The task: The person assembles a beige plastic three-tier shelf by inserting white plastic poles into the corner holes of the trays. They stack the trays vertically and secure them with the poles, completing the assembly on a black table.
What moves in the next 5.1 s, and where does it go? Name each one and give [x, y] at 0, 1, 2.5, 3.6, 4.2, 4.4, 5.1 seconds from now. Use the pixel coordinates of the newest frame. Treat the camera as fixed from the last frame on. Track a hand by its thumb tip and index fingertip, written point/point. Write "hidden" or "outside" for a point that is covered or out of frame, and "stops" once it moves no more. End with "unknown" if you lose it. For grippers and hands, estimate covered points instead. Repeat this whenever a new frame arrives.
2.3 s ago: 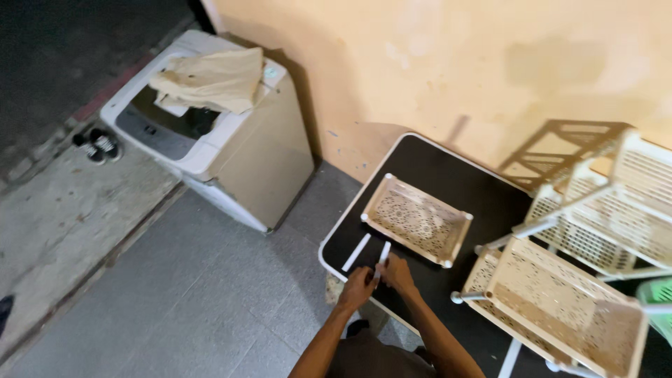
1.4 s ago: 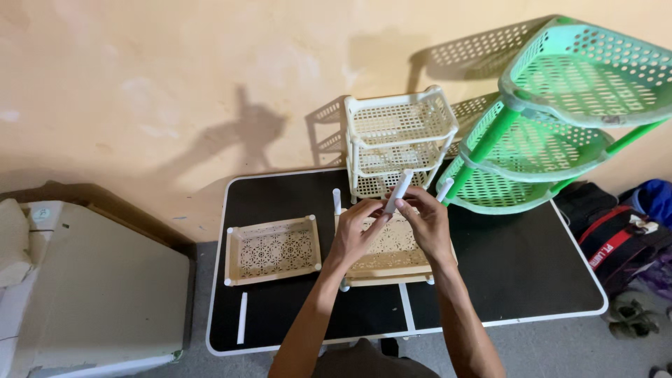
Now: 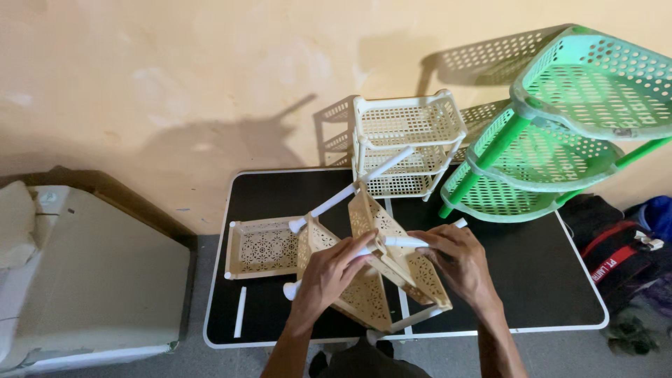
white plastic pole: [410, 242] [411, 275] [335, 260] stops
white plastic pole: [240, 312] [240, 312] [240, 312] [240, 312] [250, 311] [248, 310] [407, 209]
beige shelf frame with two trays: [362, 262] [343, 274] [388, 243] [383, 236] stops
left hand: [367, 259]/[370, 233] [377, 284]/[376, 275] [338, 272]/[332, 264] outside/[159, 375] [260, 333]/[247, 320] [265, 325]/[256, 321] [399, 239]/[398, 223]
right hand: [423, 252]/[418, 236] [422, 277]/[409, 266] [442, 245]/[441, 237] [232, 260]/[226, 253] [243, 322]/[243, 315] [240, 317]/[240, 309] [400, 224]/[402, 203]

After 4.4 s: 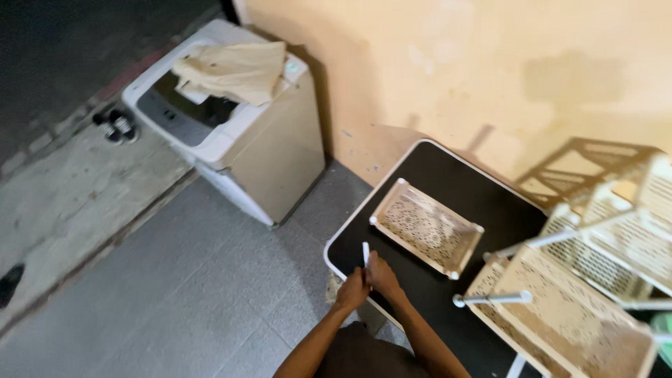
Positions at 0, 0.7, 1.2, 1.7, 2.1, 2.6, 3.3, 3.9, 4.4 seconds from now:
white plastic pole: [510, 298] [510, 298] [510, 298] [478, 269] [537, 154] [557, 175] outside outside outside
white plastic pole: [366, 259] [661, 326] outside [614, 361] [595, 343] [562, 316] [575, 334] [587, 361] [595, 330]
beige shelf frame with two trays: [562, 315] [562, 315] [562, 315] [544, 309] [543, 270] [532, 289] [541, 326] [530, 320] [539, 311]
left hand: [371, 281]/[365, 272] [619, 346]/[633, 330] [563, 367]/outside [524, 328]/[521, 327] [518, 282]/[498, 255] [528, 341]/[514, 288] [513, 336]/[552, 298] [524, 353]/[549, 321] [515, 319]/[539, 296]
right hand: [360, 260]/[365, 254] [642, 335]/[666, 318] outside [609, 363]/[609, 355] [577, 347]/[578, 318] [572, 329]/[566, 310] [600, 356]/[600, 331] outside/[613, 363] outside

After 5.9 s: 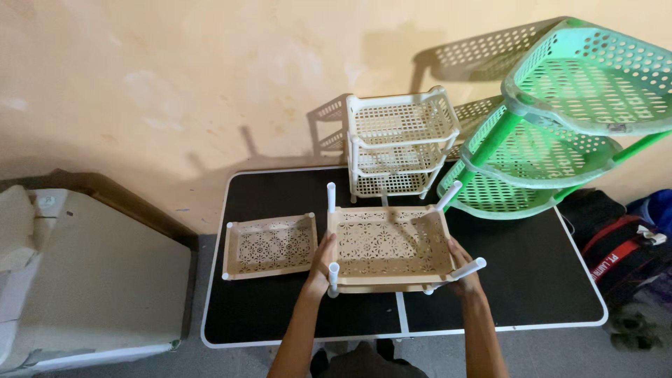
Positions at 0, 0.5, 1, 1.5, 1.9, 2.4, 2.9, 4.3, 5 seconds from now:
white plastic pole: [466, 270] [453, 277] stops
beige perforated tray: [271, 247] [271, 247] [271, 247] [271, 247] [271, 247] [224, 259] [154, 255] [439, 198] [422, 242]
left hand: [332, 236]/[335, 228] [331, 242]/[338, 232] [298, 232]/[303, 227] [204, 255]/[211, 245] [187, 265]/[190, 258] [242, 266]/[225, 254] [181, 262]/[178, 259] [328, 208]/[320, 172] [401, 220]/[396, 212]
right hand: [450, 241]/[439, 232] [440, 250]/[433, 240] [525, 242]/[517, 233] [334, 210]/[325, 199] [267, 229]/[270, 215] [286, 248]/[320, 233] [276, 240]/[275, 218] [528, 219]/[553, 174] [422, 278]/[440, 211]

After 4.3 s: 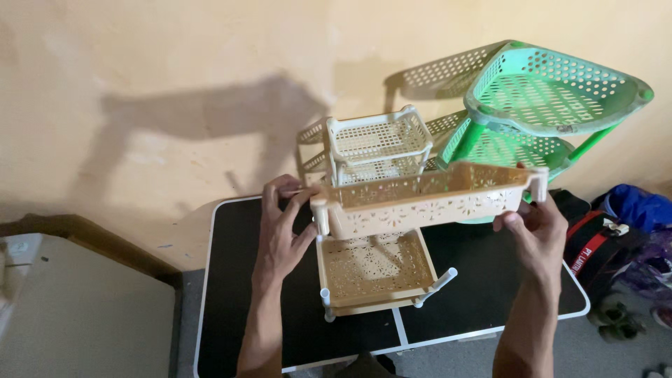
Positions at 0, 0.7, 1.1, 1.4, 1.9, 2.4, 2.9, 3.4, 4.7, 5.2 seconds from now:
white plastic pole: [326, 298] [326, 298] [326, 298] [325, 289] [306, 253] [331, 248] [337, 245] [336, 252] [328, 270] [336, 268]
white plastic pole: [443, 279] [443, 279] [443, 279] [441, 274] [411, 335] [422, 355] [417, 338] [396, 318] [369, 310] [388, 326]
beige shelf frame with two trays: [376, 271] [376, 271] [376, 271] [375, 266] [309, 274] [295, 305] [303, 285] [295, 285] [277, 282] [287, 286]
beige perforated tray: [425, 200] [416, 240] [457, 199] [446, 202] [443, 197] [416, 198] [386, 210] [368, 220] [378, 261] [374, 246]
left hand: [323, 221]/[312, 188] [393, 225]/[387, 219] [321, 288]/[314, 268] [329, 292]/[325, 282] [297, 256]/[280, 249] [309, 265]/[298, 243] [317, 261]/[310, 244] [320, 264]/[312, 251] [311, 279]/[303, 270] [319, 282]/[311, 266]
right hand: [505, 214]/[520, 173] [418, 278]/[427, 213] [424, 241]/[436, 212] [417, 235]/[427, 208] [413, 224]/[428, 191] [390, 239]/[417, 208] [381, 251]/[398, 223] [382, 243]/[377, 232] [370, 250]/[375, 250] [378, 243]/[383, 242]

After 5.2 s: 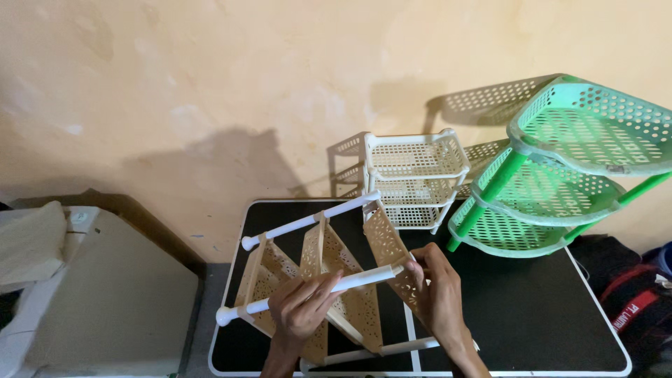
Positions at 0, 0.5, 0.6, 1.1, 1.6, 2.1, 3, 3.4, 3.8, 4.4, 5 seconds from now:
white plastic pole: [362, 278] [363, 276] [363, 275] [366, 298] [377, 327] [379, 339] [402, 349] [396, 351] [391, 358] [386, 370] outside
white plastic pole: [407, 345] [418, 368] [415, 363] [382, 326] [379, 339] [389, 298] [391, 275] hidden hidden hidden [366, 271]
beige shelf frame with two trays: [313, 289] [324, 307] [322, 304] [293, 278] [307, 290] [316, 282] [326, 290] [321, 285] [314, 293] [301, 312] [299, 297]
beige perforated tray: [401, 262] [402, 245] [400, 242] [388, 247] [405, 280] [416, 290] [418, 267] [420, 269] [412, 272] [401, 285] [392, 297]
left hand: [344, 290]/[338, 272] [344, 289]/[338, 273] [343, 289]/[337, 273] [337, 301]/[340, 292] [355, 332]/[359, 315] [364, 304]/[353, 276] [370, 264]/[371, 247] [372, 274]/[373, 255] [374, 282]/[376, 262] [364, 292]/[367, 270] [355, 346]/[364, 333]
right hand: [407, 260]/[411, 259] [404, 264]/[410, 263] [403, 265]/[410, 263] [427, 234]/[416, 220] [399, 227]/[395, 227] [407, 243]/[408, 240] [403, 256]/[402, 245] [410, 268]/[412, 255] [398, 273]/[399, 247] [395, 279]/[388, 245] [406, 221]/[402, 217]

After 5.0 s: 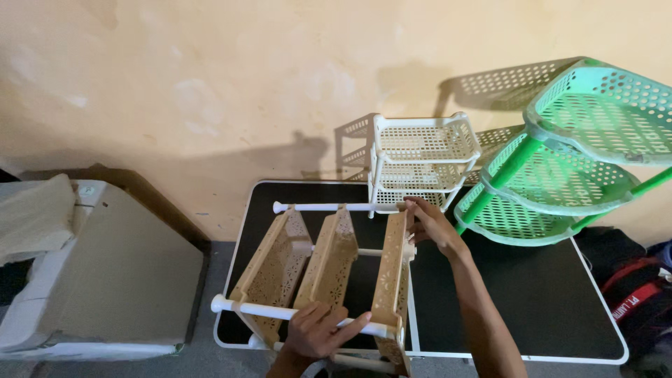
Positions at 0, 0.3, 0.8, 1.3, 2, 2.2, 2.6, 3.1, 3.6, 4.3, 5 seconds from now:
white plastic pole: [362, 362] [364, 369] [383, 338] [390, 315] [401, 280] [399, 280] [378, 252] [375, 240] [386, 216] [387, 223] [384, 208]
white plastic pole: [370, 252] [370, 256] [385, 221] [390, 181] [384, 184] [383, 187] [379, 195] [361, 220] [363, 236] [371, 245] [343, 236]
beige shelf frame with two trays: [302, 275] [303, 283] [327, 276] [336, 265] [335, 272] [333, 271] [308, 250] [319, 274] [321, 281] [327, 292] [320, 290]
beige perforated tray: [395, 278] [394, 290] [415, 289] [425, 266] [422, 258] [421, 261] [413, 253] [406, 271] [406, 277] [411, 279] [400, 257]
left hand: [356, 324]/[366, 312] [365, 344]/[373, 330] [384, 365]/[397, 350] [375, 232]/[372, 213] [380, 247]/[378, 231] [379, 248]/[378, 232] [384, 286]/[398, 277] [381, 326]/[388, 302] [374, 240]/[380, 225] [380, 251]/[376, 241] [352, 238]/[350, 230]
right hand: [411, 204]/[408, 201] [397, 211]/[396, 210] [401, 208]/[409, 202] [391, 243]/[397, 223] [405, 238]/[400, 214] [410, 242]/[400, 216] [426, 196]/[420, 180] [391, 228]/[390, 211] [391, 243]/[390, 230] [400, 238]/[397, 229] [429, 227]/[417, 216]

